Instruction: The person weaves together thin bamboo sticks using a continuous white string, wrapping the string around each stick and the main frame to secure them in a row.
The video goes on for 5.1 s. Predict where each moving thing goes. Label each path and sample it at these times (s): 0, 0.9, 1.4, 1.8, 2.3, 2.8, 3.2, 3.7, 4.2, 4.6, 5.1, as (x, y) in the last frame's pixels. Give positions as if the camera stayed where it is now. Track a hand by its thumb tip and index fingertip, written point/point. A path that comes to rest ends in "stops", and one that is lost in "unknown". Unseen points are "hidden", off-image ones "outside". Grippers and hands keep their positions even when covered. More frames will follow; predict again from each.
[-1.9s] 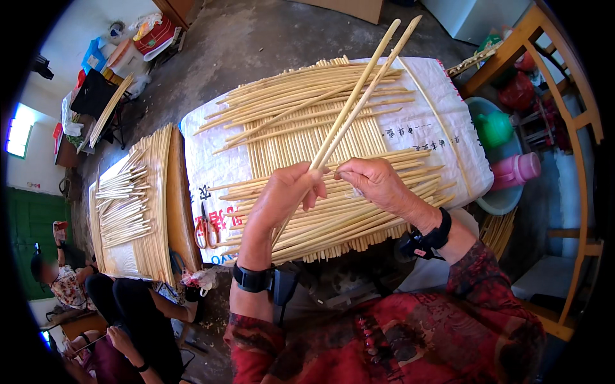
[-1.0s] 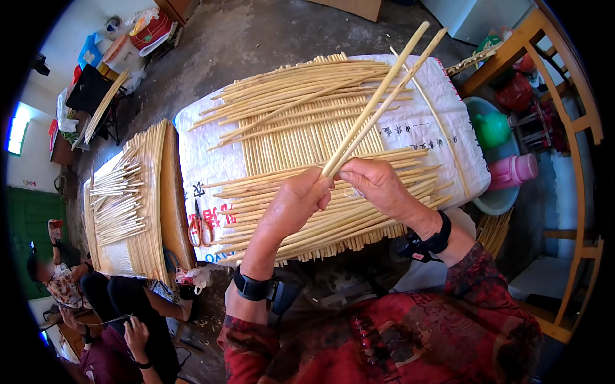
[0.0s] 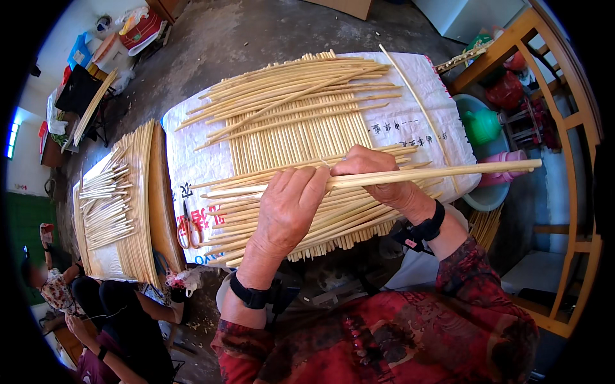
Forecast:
pair of bamboo sticks: (344, 180) (319, 157) (319, 156) (328, 157) (311, 156) (306, 151) (310, 159) (296, 147) (293, 153) (296, 151) (296, 156)
white string with needle: hidden (332, 185) (329, 187) (330, 185) (318, 184) (309, 186) (306, 129) (311, 117) (314, 106) (317, 99) (317, 112)
left hand: (321, 188)/(324, 168) (311, 170)/(309, 179) (314, 170)/(307, 177) (321, 172)/(313, 176) (309, 163)/(303, 168) (312, 156)/(305, 160) (308, 162)/(302, 166) (292, 153)/(284, 157) (302, 153)/(291, 156) (300, 151)/(293, 153) (303, 157)/(294, 158)
right hand: (347, 180)/(338, 172) (327, 165)/(318, 167) (325, 161)/(322, 168) (325, 152)/(325, 172) (330, 154)/(335, 151) (308, 141)/(316, 139) (314, 74)/(306, 89) (315, 118)/(307, 111) (314, 136)/(316, 134) (314, 88)/(313, 94) (314, 87)/(313, 91)

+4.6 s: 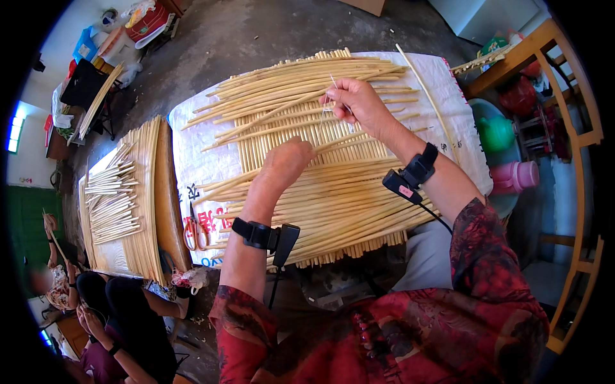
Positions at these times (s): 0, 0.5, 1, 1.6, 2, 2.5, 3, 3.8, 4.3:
white string with needle: (332, 104) (331, 116) (334, 121) (325, 126) (388, 153) hidden hidden (365, 171) (365, 171)
thin bamboo stick: (304, 122) (304, 122) (304, 122) (304, 122) (304, 122) (315, 118) (300, 131) (293, 163) (278, 167)
left hand: (312, 155)/(304, 156) (314, 161)/(305, 162) (331, 160)/(325, 141) (340, 177)/(329, 152) (334, 175)/(326, 152) (288, 131)/(290, 124) (281, 143)/(285, 139) (252, 159)/(252, 158) (231, 161)/(231, 160)
right hand: (329, 91)/(327, 97) (328, 88)/(327, 92) (334, 92)/(333, 97) (318, 92)/(316, 98) (382, 125)/(384, 123) (340, 188)/(340, 187) (333, 163)/(332, 164) (356, 141)/(352, 137) (354, 135)/(355, 133)

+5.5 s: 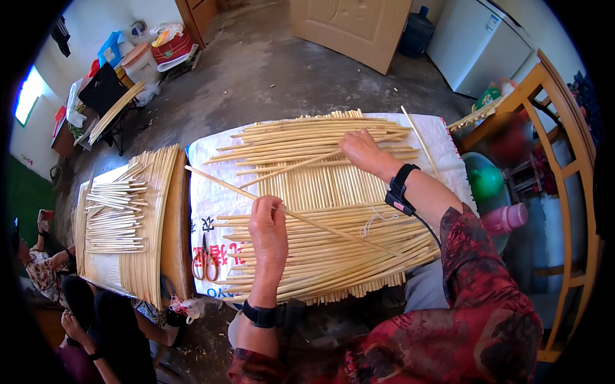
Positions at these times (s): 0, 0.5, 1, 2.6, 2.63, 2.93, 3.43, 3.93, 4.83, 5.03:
thin bamboo stick: (293, 214) (304, 212) (314, 205) (368, 194) (369, 194) (367, 199) (339, 202) (339, 203) (360, 200) (362, 198)
thin bamboo stick: (327, 156) (327, 181) (321, 189) (341, 188) (341, 188) (339, 192) stops
left hand: (278, 211)/(278, 206) (291, 203)/(288, 199) (279, 195)/(274, 185) (272, 201)/(285, 196) (271, 201)/(284, 196) (268, 203)/(282, 196) (293, 197)/(306, 193) (293, 200)/(301, 193) (278, 200)/(287, 193) (280, 200)/(289, 193)
right hand: (346, 149)/(345, 149) (332, 182)/(330, 189) (336, 204)/(332, 204) (404, 176)/(394, 180) (404, 176)/(394, 181) (403, 181)/(393, 181) (413, 177)/(407, 181) (410, 184)/(401, 181) stops

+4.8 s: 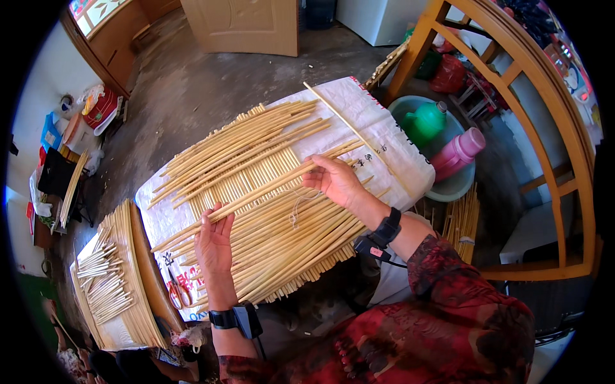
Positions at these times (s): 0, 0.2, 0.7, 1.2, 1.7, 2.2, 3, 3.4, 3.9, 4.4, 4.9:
thin bamboo stick: (263, 193) (264, 191) (258, 198) (256, 198) (252, 199) (251, 197) (258, 194) (264, 192) (261, 192) (253, 199) (259, 198)
thin bamboo stick: (261, 189) (262, 187) (257, 195) (254, 193) (250, 194) (250, 195) (256, 191) (262, 187) (259, 187) (251, 195) (256, 194)
left hand: (203, 218)/(210, 209) (204, 217)/(212, 208) (211, 217)/(218, 211) (210, 215)/(217, 209) (207, 215)/(213, 209) (206, 218)/(212, 209) (207, 212)/(215, 206) (207, 214)/(217, 207) (211, 214)/(218, 210) (216, 212)/(224, 205) (213, 217)/(222, 210)
right hand: (317, 156)/(308, 160) (317, 155)/(310, 160) (321, 155)/(317, 160) (323, 153)/(318, 158) (322, 151)/(317, 158) (323, 148)/(317, 154) (323, 154)/(314, 159) (319, 154)/(311, 159) (322, 151)/(315, 156) (329, 146)/(324, 151) (326, 148)/(321, 152)

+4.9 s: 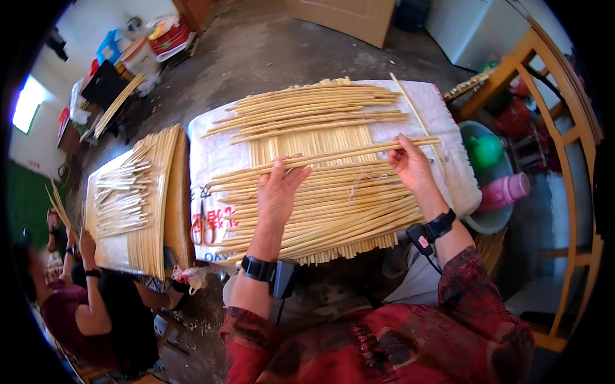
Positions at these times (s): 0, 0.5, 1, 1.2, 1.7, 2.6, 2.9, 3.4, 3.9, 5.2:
thin bamboo stick: (329, 159) (329, 159) (320, 158) (323, 160) (322, 160) (324, 157) (335, 179) (338, 182) stops
thin bamboo stick: (328, 155) (328, 155) (320, 155) (323, 155) (321, 157) (323, 154) (335, 175) (338, 178) (337, 179) (337, 183)
bundle of bamboo sticks: (61, 209) (61, 209) (61, 209) (61, 209) (61, 209) (61, 209) (165, 177) (203, 147) (325, 124) (321, 120)
left hand: (278, 161)/(288, 158) (286, 159)/(295, 158) (282, 157)/(293, 156) (287, 155)/(297, 155) (318, 184)/(318, 181) (247, 183)/(212, 146) (165, 213)/(138, 187) (175, 182)/(173, 174) (301, 139)/(303, 129) (316, 139)/(322, 115)
right hand: (403, 138)/(397, 140) (400, 138)/(391, 142) (337, 161)/(338, 144) (331, 163)/(324, 147) (327, 163)/(321, 153) (341, 161)/(336, 151) (344, 186)/(341, 179) (337, 198)/(337, 192) (331, 201)/(326, 194) (330, 207)/(327, 203)

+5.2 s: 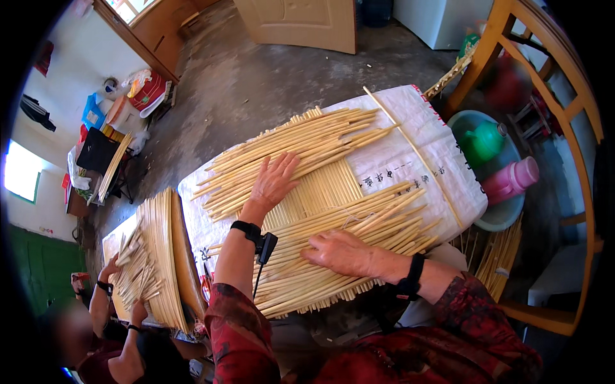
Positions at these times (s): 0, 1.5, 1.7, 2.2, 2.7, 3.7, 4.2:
thin bamboo stick: (322, 236) (303, 212) (305, 212) (303, 213) (305, 212) (303, 213) (302, 223)
thin bamboo stick: (321, 232) (301, 208) (303, 208) (302, 209) (304, 208) (301, 209) (300, 219)
bundle of bamboo sticks: (293, 168) (286, 183) stops
left hand: (297, 183)/(297, 157) (339, 269)/(338, 268) (334, 269)/(333, 268) (333, 266)/(334, 266) (329, 260)/(329, 259) (304, 245)/(303, 243) (287, 236)/(292, 240)
right hand: (318, 259)/(315, 254) (306, 213)/(301, 205) (309, 212)/(303, 204) (308, 212)/(302, 205) (306, 212)/(305, 207) (307, 212)/(302, 204) (301, 235)/(290, 229)

